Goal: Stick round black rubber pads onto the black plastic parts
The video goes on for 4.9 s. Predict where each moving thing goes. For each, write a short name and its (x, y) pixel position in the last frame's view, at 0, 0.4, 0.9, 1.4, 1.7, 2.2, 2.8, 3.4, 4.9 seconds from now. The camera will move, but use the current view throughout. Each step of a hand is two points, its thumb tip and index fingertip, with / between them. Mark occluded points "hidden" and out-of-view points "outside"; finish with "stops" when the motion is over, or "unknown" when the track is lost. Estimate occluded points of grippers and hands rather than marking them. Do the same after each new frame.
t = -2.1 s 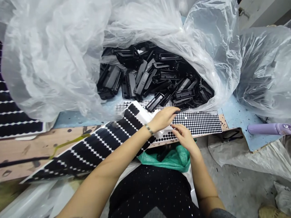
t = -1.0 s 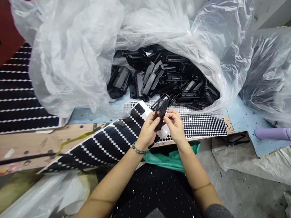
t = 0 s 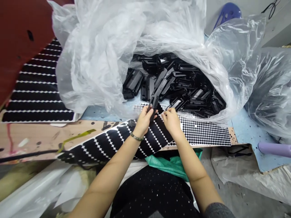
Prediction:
black plastic part: (153, 107) (155, 109) (165, 118) (166, 119) (169, 119) (174, 139) hidden hidden hidden
black plastic part: hidden hidden (176, 106) (176, 106) (176, 106) (176, 106) (168, 106) (167, 116) (156, 118)
left hand: (154, 108)/(152, 108) (156, 109)/(155, 109) (165, 120)/(164, 117) (167, 121)/(167, 119) (169, 124)/(167, 120) (173, 118)/(174, 116) (167, 106)/(167, 107) (167, 120)/(168, 116) (165, 123)/(155, 113)
right hand: (162, 113)/(161, 115) (163, 112)/(164, 114) (170, 114)/(173, 118) (173, 115)/(175, 119) (174, 116)/(180, 108) (177, 130)/(175, 123) (176, 124)/(177, 124) (169, 118)/(169, 121) (170, 116)/(171, 122)

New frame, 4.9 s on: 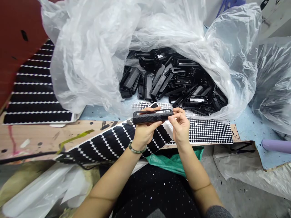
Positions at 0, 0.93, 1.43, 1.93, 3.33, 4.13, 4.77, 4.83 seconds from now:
black plastic part: (153, 116) (173, 156) (173, 156) (173, 156) hidden hidden hidden hidden
black plastic part: hidden (186, 101) (169, 103) (170, 114) (157, 114) (164, 120) (170, 128) (172, 128)
left hand: (163, 121)/(152, 112) (178, 109)/(181, 105) (168, 100)/(167, 103) (169, 117)/(168, 115) (154, 114)/(158, 114) (162, 123)/(165, 118) (168, 128)/(171, 123) (169, 129)/(171, 124)
right hand: (168, 114)/(169, 120) (180, 129)/(176, 126) (177, 121)/(176, 121) (173, 116)/(174, 118) (163, 115)/(165, 119) (173, 115)/(174, 119) (179, 117)/(177, 113) (182, 118)/(180, 115)

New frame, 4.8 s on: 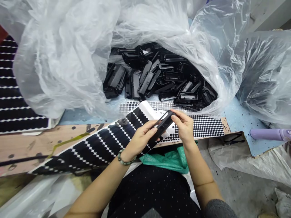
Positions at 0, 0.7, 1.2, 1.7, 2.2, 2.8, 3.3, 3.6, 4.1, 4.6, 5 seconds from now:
black plastic part: hidden (189, 106) (172, 109) (161, 121) (162, 122) (163, 125) (158, 121) (160, 121) (163, 121) (162, 132) (185, 159)
left hand: (158, 126)/(161, 121) (177, 109)/(185, 107) (172, 107)/(173, 107) (169, 127)/(160, 116) (170, 127)/(161, 117) (164, 132)/(159, 118) (162, 125)/(159, 120) (163, 127)/(161, 121) (164, 128)/(163, 119) (164, 140)/(166, 128) (166, 123)/(165, 111)
right hand: (171, 114)/(169, 111) (185, 122)/(184, 123) (187, 116)/(188, 118) (174, 120)/(176, 125) (174, 120)/(175, 125) (171, 122)/(173, 110) (174, 125)/(174, 126) (173, 127)/(173, 128) (164, 125)/(165, 126) (180, 114)/(180, 113) (178, 109)/(176, 109)

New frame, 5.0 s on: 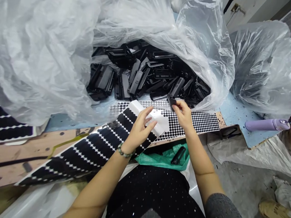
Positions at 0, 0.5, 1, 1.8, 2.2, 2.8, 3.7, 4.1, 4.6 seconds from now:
sheet of black oblong adhesive pads: (95, 148) (95, 148) (95, 148) (95, 148) (99, 144) (103, 134) (111, 135) (112, 140) (112, 140)
black plastic part: (172, 102) (146, 116) (145, 116) (145, 116) hidden hidden hidden hidden hidden
black plastic part: hidden hidden hidden hidden hidden (176, 104) (186, 101) (149, 107) (159, 120)
left hand: (157, 121)/(156, 109) (149, 117)/(147, 115) (147, 119)/(147, 116) (147, 121)/(149, 116) (129, 114)/(125, 109) (122, 109)/(120, 101) (157, 109)/(159, 104) (152, 110)/(154, 107) (161, 119)/(160, 118)
right hand: (170, 105)/(168, 106) (166, 116)/(163, 116) (158, 115)/(159, 114) (145, 117)/(150, 110) (163, 118)/(165, 109) (140, 133)/(142, 122) (184, 106)/(183, 105) (172, 119)/(172, 115) (167, 128)/(167, 130)

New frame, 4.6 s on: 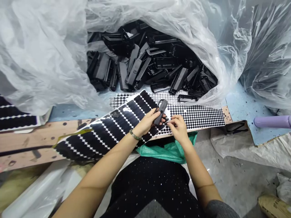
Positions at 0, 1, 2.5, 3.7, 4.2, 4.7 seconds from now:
black plastic part: (160, 113) (165, 118) hidden hidden hidden hidden
black plastic part: (188, 98) (188, 98) (153, 111) (158, 118) (153, 112) (151, 119)
left hand: (163, 112)/(162, 111) (167, 123)/(167, 116) (160, 114)/(159, 109) (157, 121)/(159, 114) (155, 115)/(153, 107) (160, 125)/(152, 114)
right hand: (169, 122)/(169, 124) (172, 114)/(173, 117) (174, 116)/(172, 117) unknown

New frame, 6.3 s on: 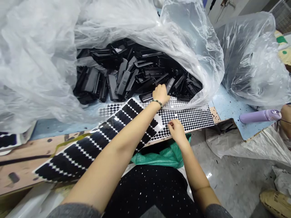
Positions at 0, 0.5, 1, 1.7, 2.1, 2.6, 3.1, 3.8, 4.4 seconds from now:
black plastic part: (169, 87) (153, 109) (154, 114) (148, 117) (152, 122) (153, 124) (157, 129) hidden hidden
black plastic part: (147, 97) (147, 97) (147, 97) (147, 97) (147, 97) (147, 97) (147, 97) (148, 96) (152, 113)
left hand: (167, 97)/(167, 87) (157, 115)/(152, 112) (157, 124)/(154, 111) (148, 120)/(149, 114) (148, 127)/(153, 119) (150, 130)/(154, 120) (153, 124)/(157, 117) (162, 96)/(163, 95) (152, 114)/(154, 112)
right hand: (168, 124)/(167, 125) (166, 119)/(168, 118) (156, 117)/(156, 120) (160, 122)/(161, 125) (161, 118)/(164, 122) (162, 119)/(164, 121) (162, 123)/(160, 115) (163, 124)/(162, 124) (157, 116)/(159, 117)

